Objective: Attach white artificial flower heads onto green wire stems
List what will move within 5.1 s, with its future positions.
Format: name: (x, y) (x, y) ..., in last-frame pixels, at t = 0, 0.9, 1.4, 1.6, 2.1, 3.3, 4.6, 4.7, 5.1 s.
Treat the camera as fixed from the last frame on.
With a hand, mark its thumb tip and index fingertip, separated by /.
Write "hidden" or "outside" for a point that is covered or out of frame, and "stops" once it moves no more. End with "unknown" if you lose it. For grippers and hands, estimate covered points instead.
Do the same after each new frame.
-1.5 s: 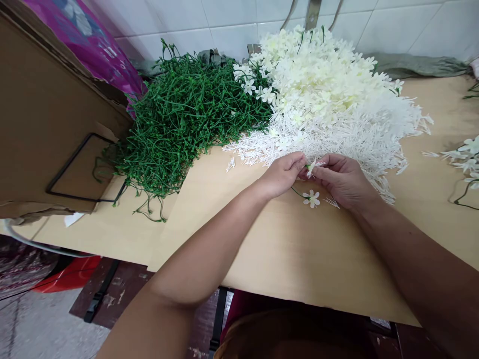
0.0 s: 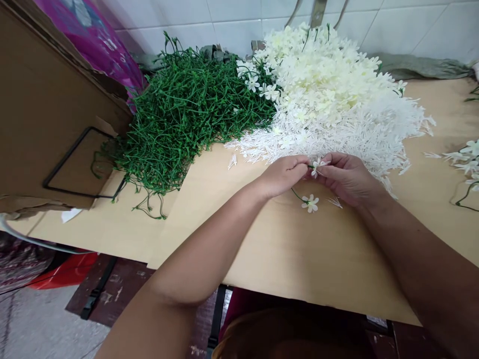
green wire stem with two white flowers: (302, 191) (303, 189) (305, 189) (304, 191) (302, 194) (477, 193) stops
white plastic stamen: hidden hidden hidden hidden hidden hidden (331, 156) (325, 158) (313, 159)
left hand: (305, 169)/(308, 178) (306, 168)/(309, 176) (308, 171)/(305, 177) (309, 170)/(307, 178) (309, 171)/(306, 180) (314, 160)/(306, 173) (330, 170)/(318, 162) (334, 172)/(320, 160) (329, 164)/(317, 160)

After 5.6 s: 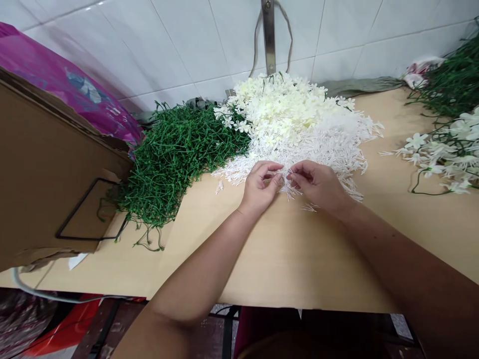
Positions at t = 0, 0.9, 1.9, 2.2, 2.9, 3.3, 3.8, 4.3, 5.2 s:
white flower head: hidden hidden (248, 154) (248, 145) (288, 180) (288, 175) (288, 176) (287, 175) (291, 175)
left hand: (283, 173)/(282, 170) (230, 149)/(233, 138) (246, 159)/(251, 158) (243, 146)/(246, 147) (287, 172)/(282, 174) (295, 179)/(286, 169) (291, 180)/(284, 171) (291, 180)/(285, 172) (296, 173)/(286, 176)

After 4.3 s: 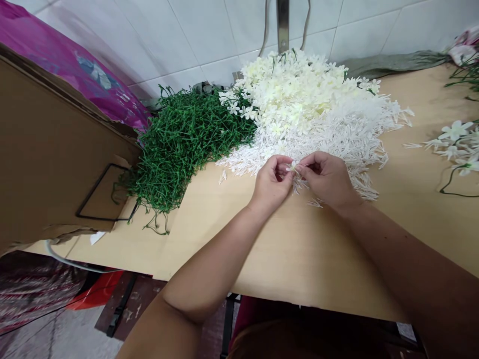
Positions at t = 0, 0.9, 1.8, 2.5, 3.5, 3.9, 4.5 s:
white flower head: (293, 168) (298, 167) (297, 171) (292, 166) (294, 169) (293, 171) (304, 165)
left hand: (297, 173)/(291, 163) (303, 166)/(292, 168) (305, 167)/(292, 173) (297, 162)/(286, 167) (297, 164)/(288, 169) (295, 169)/(291, 172) (230, 135)/(233, 126)
right hand: (297, 167)/(300, 170) (296, 163)/(303, 166) (296, 164)/(305, 171) (290, 174)/(296, 165) (292, 166)/(300, 167) (285, 175)/(298, 173) (289, 168)/(301, 171)

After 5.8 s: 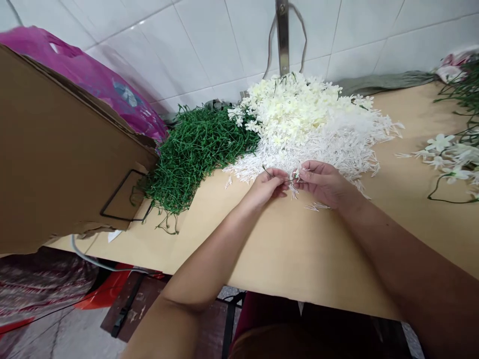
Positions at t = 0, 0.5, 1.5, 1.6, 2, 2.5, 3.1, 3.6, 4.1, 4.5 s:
white flower head: (298, 174) (298, 172) (294, 175) (293, 176) (291, 177) (291, 178) (291, 182) (289, 184) (288, 187) (288, 187)
V-shaped green wire stem: (274, 177) (270, 181) (267, 194) (269, 195) (270, 201) (270, 203) (271, 204) (271, 203) (271, 205) (275, 207)
left hand: (284, 180)/(285, 176) (287, 182)/(283, 177) (280, 178)/(281, 193) (283, 179)/(284, 196) (287, 175)/(285, 188) (290, 178)/(284, 192) (293, 180)/(283, 193) (292, 177)/(283, 191) (293, 179)/(281, 193) (295, 183)/(281, 194)
right hand: (297, 174)/(302, 176) (294, 172)/(302, 174) (292, 175)/(299, 177) (291, 176)/(298, 179) (289, 177)/(296, 181) (288, 179)/(296, 183) (281, 184)/(293, 184) (278, 188)/(291, 184) (277, 191)/(290, 188) (277, 192)/(291, 190)

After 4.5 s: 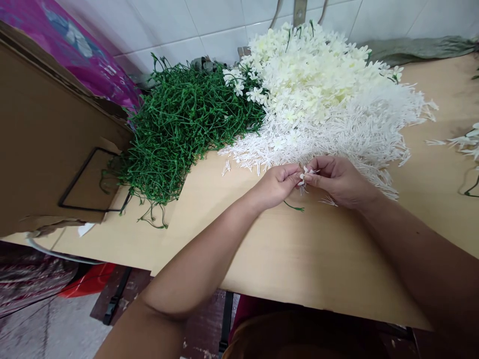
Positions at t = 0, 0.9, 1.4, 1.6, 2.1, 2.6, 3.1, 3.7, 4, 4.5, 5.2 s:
white flower head: (304, 177) (306, 167) (307, 170) (303, 173) (286, 206) stops
V-shaped green wire stem: (288, 201) (287, 195) (288, 193) (286, 195) (305, 238) stops
white flower head: hidden hidden hidden hidden hidden (276, 141) (275, 139) (297, 163) (294, 159) (299, 163) (298, 166)
white plastic stamen: hidden hidden hidden hidden hidden (301, 173) (305, 168) (307, 164) (309, 159) (303, 164) (302, 166)
left hand: (318, 174)/(297, 186) (316, 162)/(300, 179) (324, 166)/(300, 179) (321, 169)/(300, 181) (294, 159)/(280, 183) (273, 149)/(277, 139) (277, 139)/(276, 139) (302, 163)/(298, 162) (297, 161)/(295, 158) (303, 163)/(298, 162) (303, 164)/(298, 162)
right hand: (295, 184)/(308, 181) (306, 165)/(310, 172) (304, 170)/(312, 173) (298, 178)/(309, 176) (295, 185)/(307, 181) (307, 174)/(308, 178) (307, 166)/(311, 168) (311, 165)/(310, 168) (317, 160)/(315, 167) (309, 164)/(307, 171) (311, 164)/(307, 170)

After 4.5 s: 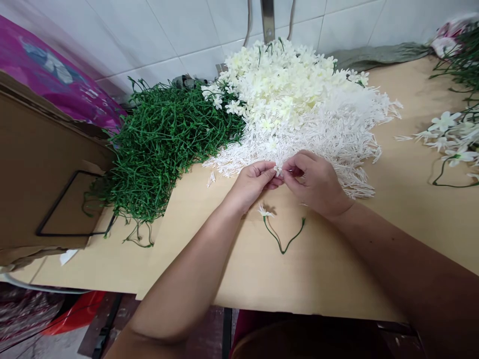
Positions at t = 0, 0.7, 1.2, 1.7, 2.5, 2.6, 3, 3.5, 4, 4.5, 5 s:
white flower head: (278, 169) (278, 172) (277, 174) (278, 172) (280, 177) (281, 177) (278, 168) (282, 168) (283, 168) (283, 167) (294, 162)
right hand: (287, 170)/(287, 176) (289, 169)/(287, 175) (284, 170)/(285, 177) (286, 171)/(284, 176) (282, 174)/(289, 177) (280, 175)/(289, 175) (271, 187)/(282, 173) (274, 179)/(291, 182) (274, 176)/(285, 182) (277, 175)/(286, 178) (283, 166)/(298, 166)

